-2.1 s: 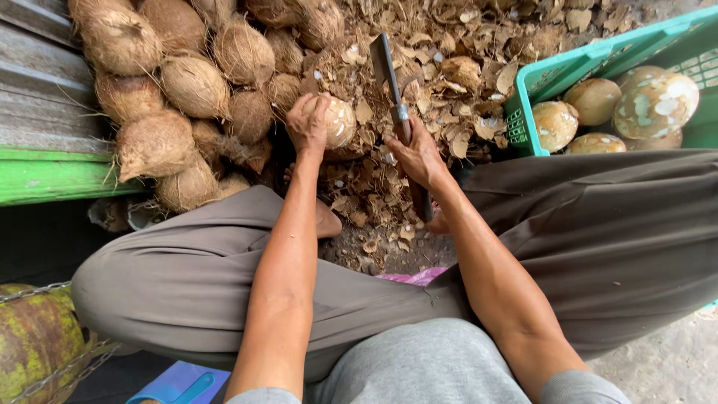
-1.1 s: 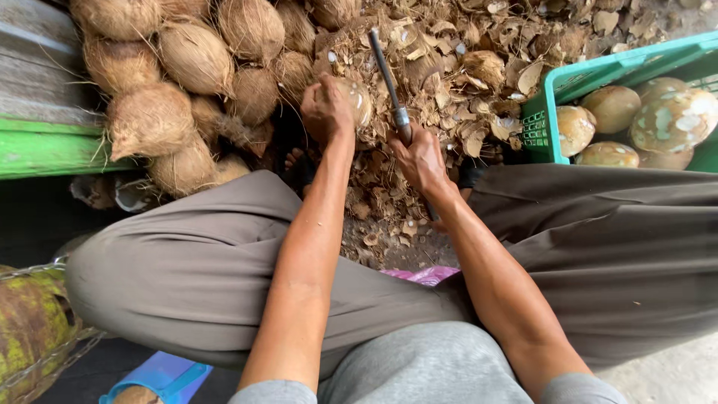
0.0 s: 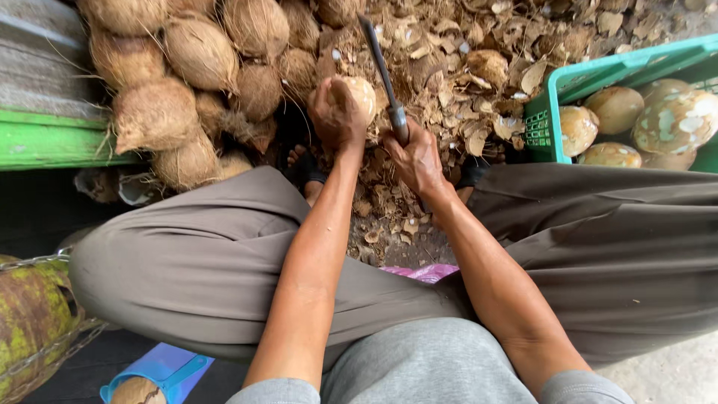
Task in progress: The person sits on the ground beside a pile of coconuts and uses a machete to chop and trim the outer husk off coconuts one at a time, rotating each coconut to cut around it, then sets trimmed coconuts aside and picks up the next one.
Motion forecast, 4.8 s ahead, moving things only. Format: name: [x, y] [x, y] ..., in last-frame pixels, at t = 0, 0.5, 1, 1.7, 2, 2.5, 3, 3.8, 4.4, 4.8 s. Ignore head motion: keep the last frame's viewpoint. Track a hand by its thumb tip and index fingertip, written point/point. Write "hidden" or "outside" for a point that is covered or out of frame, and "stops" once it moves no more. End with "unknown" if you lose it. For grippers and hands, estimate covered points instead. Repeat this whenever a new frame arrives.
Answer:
machete: [397, 116] [397, 117] [395, 121] [410, 108] [389, 124] [389, 121] [390, 119] [407, 116] [395, 128] [391, 136]
left hand: [345, 82]/[332, 79] [354, 90]/[340, 81] [345, 83]/[340, 79] [322, 71]/[327, 82] [340, 78]/[334, 83] [342, 82]/[340, 83] [339, 77]/[336, 76] [341, 82]/[311, 75] [342, 87]/[331, 83] [354, 93]/[336, 92]
right hand: [393, 134]/[394, 142] [390, 137]/[397, 152] [392, 145]/[393, 144] [399, 127]/[402, 137] [383, 137]/[393, 154] [385, 135]/[389, 151] [383, 140]/[390, 148] [398, 139]/[402, 144] [388, 143]/[396, 157] [398, 149]/[396, 160]

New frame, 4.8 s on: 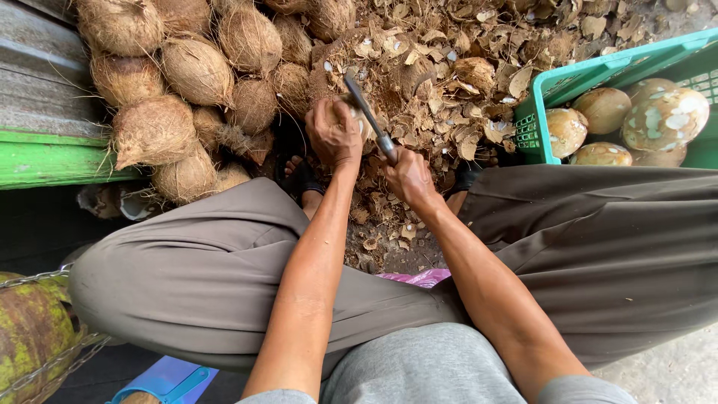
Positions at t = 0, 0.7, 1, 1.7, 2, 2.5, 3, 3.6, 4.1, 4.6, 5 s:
machete: [385, 144] [386, 137] [393, 130] [382, 135] [384, 137] [400, 117] [390, 130] [383, 135] [386, 132] [389, 135] [394, 139]
left hand: [346, 104]/[329, 103] [342, 95]/[327, 96] [336, 96]/[327, 95] [333, 94]/[326, 92] [341, 98]/[333, 95] [329, 93]/[335, 112] [327, 91]/[332, 102] [324, 87]/[332, 93] [328, 91]/[334, 97] [335, 88]/[333, 95] [361, 107]/[343, 94]
right hand: [392, 156]/[390, 167] [379, 153]/[387, 165] [379, 136]/[391, 153] [373, 154]/[385, 169] [374, 148]/[390, 162] [386, 135]/[396, 150] [384, 147]/[394, 160] [382, 153]/[386, 166] [385, 154]/[397, 163] [382, 152]/[398, 163] [386, 156]/[404, 165]

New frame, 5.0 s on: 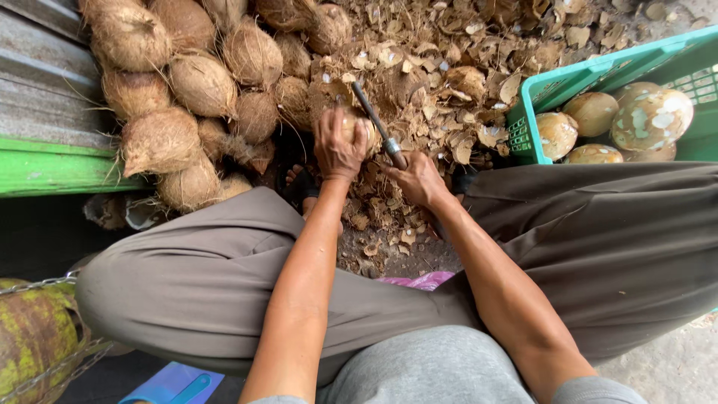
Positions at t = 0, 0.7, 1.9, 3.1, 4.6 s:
machete: [392, 147] [388, 145] [392, 143] [389, 141] [399, 130]
left hand: [359, 118]/[342, 106] [319, 105]/[328, 121] [323, 103]/[321, 111] [330, 96]/[336, 112] [329, 83]/[332, 111]
right hand: [383, 164]/[401, 172] [387, 159]/[394, 169] [390, 154]/[395, 172] [386, 155]/[393, 167] [390, 149]/[398, 160]

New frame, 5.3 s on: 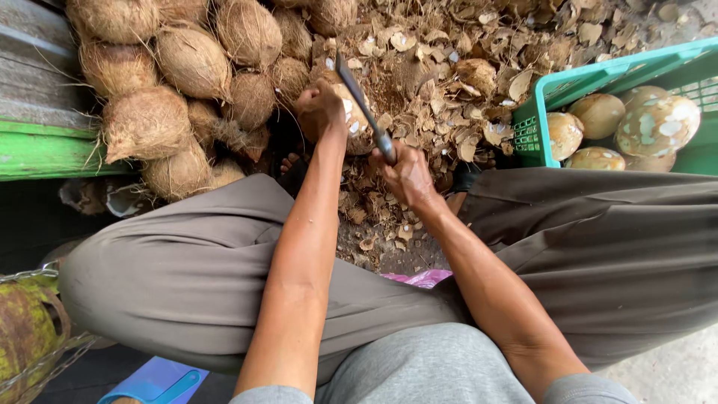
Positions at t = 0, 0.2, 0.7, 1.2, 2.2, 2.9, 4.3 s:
machete: [381, 139] [399, 140] [399, 140] [390, 140] [402, 116] [397, 125] [384, 146]
left hand: [324, 76]/[323, 93] [320, 76]/[320, 90] [325, 68]/[329, 90] [324, 74]/[331, 92] [351, 85]/[323, 90] [336, 82]/[335, 102] [331, 88]/[334, 102]
right hand: [380, 150]/[382, 165] [393, 151]/[394, 157] [388, 151]/[396, 164] [382, 151]/[393, 158] [383, 134]/[396, 151] [388, 147]/[393, 149] [383, 161]/[385, 171]

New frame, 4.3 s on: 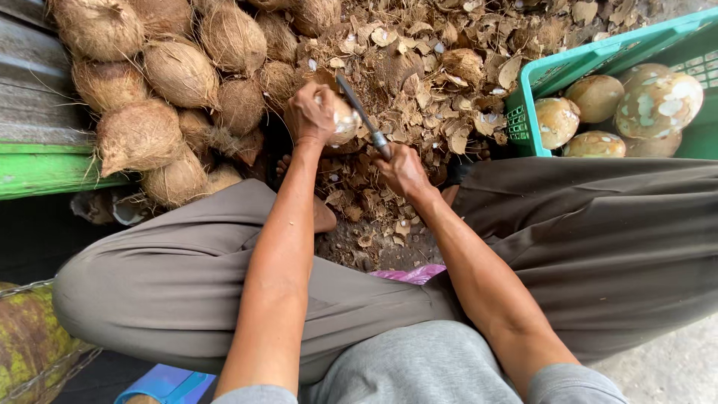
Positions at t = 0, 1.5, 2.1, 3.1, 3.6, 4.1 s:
machete: [379, 140] [382, 138] [396, 125] [386, 136] stops
left hand: [323, 85]/[327, 99] [332, 78]/[327, 97] [328, 78]/[328, 90] [315, 83]/[317, 92] [313, 84]/[312, 93] [325, 82]/[323, 93]
right hand: [380, 155]/[382, 165] [382, 158]/[389, 168] [380, 147]/[401, 152] [382, 157]/[387, 162] [368, 151]/[379, 166] [372, 160]/[380, 161]

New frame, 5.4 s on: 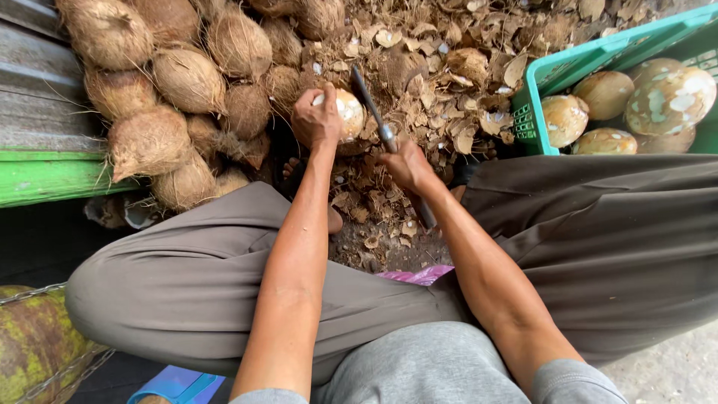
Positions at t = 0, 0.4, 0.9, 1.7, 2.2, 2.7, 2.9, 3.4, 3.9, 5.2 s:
machete: [386, 135] [379, 136] [386, 127] [386, 128] [388, 124] [367, 142] [418, 87] [361, 28] [368, 125] [374, 128]
pale shelled coconut: [337, 116] [334, 117] [331, 123] [500, 87] [589, 133] stops
brown hairy coconut: [182, 181] [182, 181] [182, 181] [182, 181] [182, 181] [182, 181] [182, 181] [182, 181] [182, 181] [151, 216]
left hand: [324, 82]/[326, 100] [326, 85]/[322, 99] [335, 110]/[322, 102] [509, 55]/[497, 58] [148, 35]/[118, 4] [295, 342]/[282, 342] [316, 353]/[303, 352] [314, 338]/[295, 338] [273, 309]/[238, 305] [193, 259]/[154, 208]
right hand: [383, 157]/[392, 153] [372, 155]/[382, 165] [375, 146]/[378, 137] [370, 146]/[381, 133] [369, 141]/[380, 149] [369, 164]/[382, 157] [402, 107]/[409, 117] [343, 55]/[357, 68] [365, 148]/[373, 152] [374, 149]/[370, 157]

